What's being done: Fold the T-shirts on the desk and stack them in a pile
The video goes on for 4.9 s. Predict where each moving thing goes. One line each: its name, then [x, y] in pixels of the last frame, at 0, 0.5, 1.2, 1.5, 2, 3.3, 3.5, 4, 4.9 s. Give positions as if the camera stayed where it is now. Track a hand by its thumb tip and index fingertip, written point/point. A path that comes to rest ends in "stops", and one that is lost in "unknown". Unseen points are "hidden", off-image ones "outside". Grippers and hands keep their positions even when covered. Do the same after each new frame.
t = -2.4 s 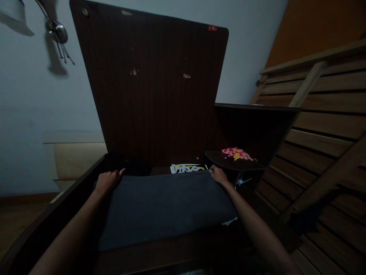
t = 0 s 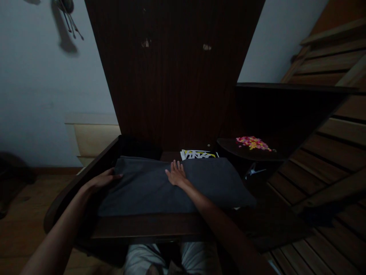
grey T-shirt: [172, 189] [175, 188] [197, 185] [198, 185] [194, 177] [214, 182] [213, 183] [214, 183] [175, 180]
left hand: [126, 174]/[122, 172] [135, 159]/[135, 150] [193, 209]/[193, 183] [169, 203]/[176, 185] [157, 194]/[169, 180] [178, 206]/[195, 192] [187, 209]/[195, 190] [191, 175]/[191, 175] [148, 175]/[144, 169]
right hand: [166, 170]/[172, 163] [162, 165]/[164, 164] [192, 160]/[192, 158] [191, 164]/[193, 156] [202, 156]/[202, 142] [239, 174]/[241, 157] [236, 179]/[237, 170] [233, 173]/[235, 175] [197, 171]/[200, 166]

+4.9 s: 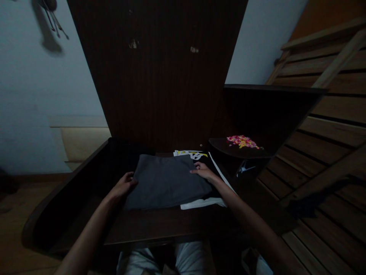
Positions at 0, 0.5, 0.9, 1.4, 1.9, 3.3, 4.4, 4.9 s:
left hand: [139, 178]/[135, 172] [143, 202]/[136, 177] [132, 204]/[136, 187] [127, 204]/[133, 188] [124, 207]/[133, 189] [129, 210]/[149, 194] [152, 210]/[160, 195] [140, 179]/[135, 176]
right hand: [189, 171]/[192, 166] [192, 174]/[195, 168] [195, 177]/[196, 174] [201, 184]/[196, 176] [187, 175]/[187, 165] [195, 164]/[196, 154] [199, 182]/[199, 162] [195, 172]/[194, 172]

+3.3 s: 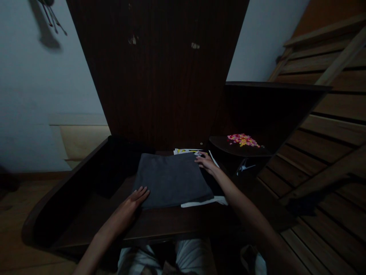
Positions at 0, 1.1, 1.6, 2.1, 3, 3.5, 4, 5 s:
left hand: [130, 208]/[150, 192] [152, 208]/[161, 193] [141, 177]/[136, 174] unknown
right hand: [196, 163]/[197, 152] [199, 181]/[200, 160] [196, 171]/[195, 171] [188, 162]/[189, 157] [205, 174]/[201, 170] [202, 175]/[204, 168] [205, 187]/[199, 174] [204, 188]/[203, 178]

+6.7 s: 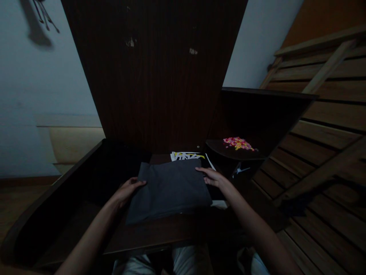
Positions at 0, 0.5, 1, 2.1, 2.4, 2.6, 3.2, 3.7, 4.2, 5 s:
grey T-shirt: [170, 189] [170, 189] [170, 189] [169, 190] [169, 191] [170, 190] [169, 181] [197, 164] [198, 178] [198, 180]
left hand: [146, 180]/[142, 179] [149, 190]/[145, 179] [148, 188]/[145, 180] [148, 187]/[145, 180] [148, 187]/[145, 180] [148, 188]/[144, 180] [144, 178]/[143, 162] [149, 143]/[160, 141] [179, 171]/[173, 165] [184, 177]/[178, 169]
right hand: [194, 171]/[196, 171] [199, 170]/[198, 165] [198, 163]/[193, 167] [191, 168]/[187, 163] [185, 179]/[186, 157] [194, 169]/[193, 162] [194, 170]/[191, 165] [218, 164]/[217, 159] [221, 186]/[217, 177] [214, 165]/[212, 169]

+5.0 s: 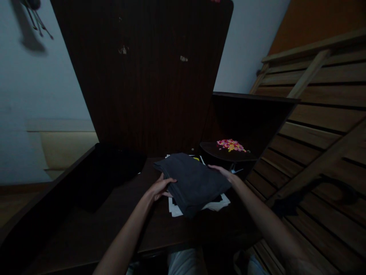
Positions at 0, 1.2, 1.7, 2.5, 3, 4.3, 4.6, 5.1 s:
grey T-shirt: [192, 182] [198, 176] [196, 176] [194, 178] [192, 178] [187, 180] stops
left hand: [177, 180]/[172, 172] [180, 179]/[177, 169] [177, 184]/[166, 172] [177, 188]/[175, 174] [173, 187]/[167, 171] [197, 188]/[188, 174] [196, 188]/[187, 174] unknown
right hand: [208, 167]/[207, 171] [212, 183]/[210, 176] [212, 181]/[212, 177] [204, 168]/[204, 157] [212, 190]/[209, 165] [187, 163]/[188, 158] [187, 162]/[189, 158] [180, 163]/[182, 158]

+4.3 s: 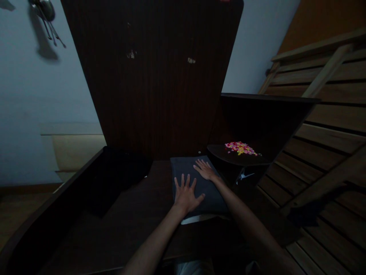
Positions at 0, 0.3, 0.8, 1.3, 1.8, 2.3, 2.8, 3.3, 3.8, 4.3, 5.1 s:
black T-shirt: [117, 174] [117, 174] [117, 174] [117, 174] [117, 174] [117, 174] [117, 174] [117, 174] [117, 174] [118, 174] [127, 179]
right hand: [193, 166]/[195, 162] [194, 165]/[196, 161] [186, 167]/[188, 161] [187, 167]/[188, 161] [188, 166]/[189, 161] [188, 167]/[189, 161] [188, 167]/[190, 162] [184, 171]/[191, 162] [190, 171]/[197, 162] [187, 168]/[193, 161] [179, 168]/[182, 162]

